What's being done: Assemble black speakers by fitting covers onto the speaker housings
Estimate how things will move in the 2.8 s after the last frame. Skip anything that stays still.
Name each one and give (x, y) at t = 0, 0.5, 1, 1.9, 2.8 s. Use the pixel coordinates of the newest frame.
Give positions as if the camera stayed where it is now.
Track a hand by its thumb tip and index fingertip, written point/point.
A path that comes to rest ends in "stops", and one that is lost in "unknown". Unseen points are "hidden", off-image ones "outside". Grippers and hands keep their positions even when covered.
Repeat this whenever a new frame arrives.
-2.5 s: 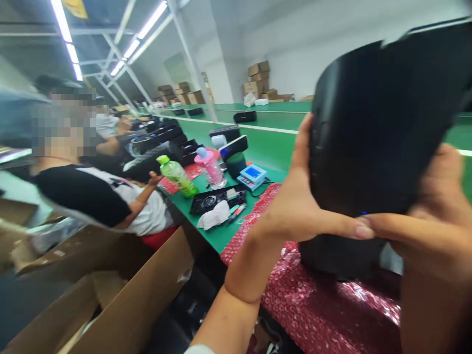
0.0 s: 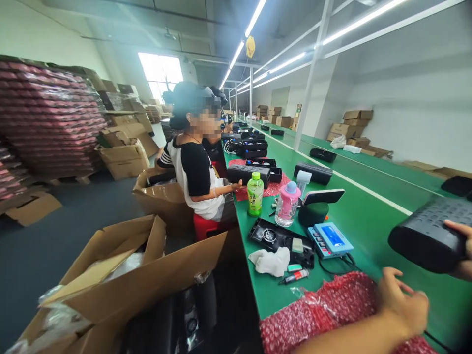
black speaker with fitted cover: hidden hidden (440, 253) outside outside
open speaker housing with two drivers: hidden hidden hidden outside (390, 339)
left hand: (426, 303)/(400, 277) (438, 317)/(432, 307) (414, 314)/(419, 312) (440, 342)/(426, 332) (363, 309)/(363, 303)

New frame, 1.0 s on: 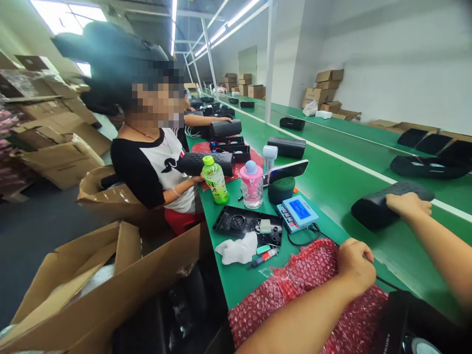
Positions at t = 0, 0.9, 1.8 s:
black speaker with fitted cover: (391, 205) outside outside
open speaker housing with two drivers: hidden outside (342, 305)
left hand: (366, 267)/(370, 265) (384, 290)/(374, 282) (322, 279)/(324, 272)
right hand: (385, 191)/(402, 197) outside outside

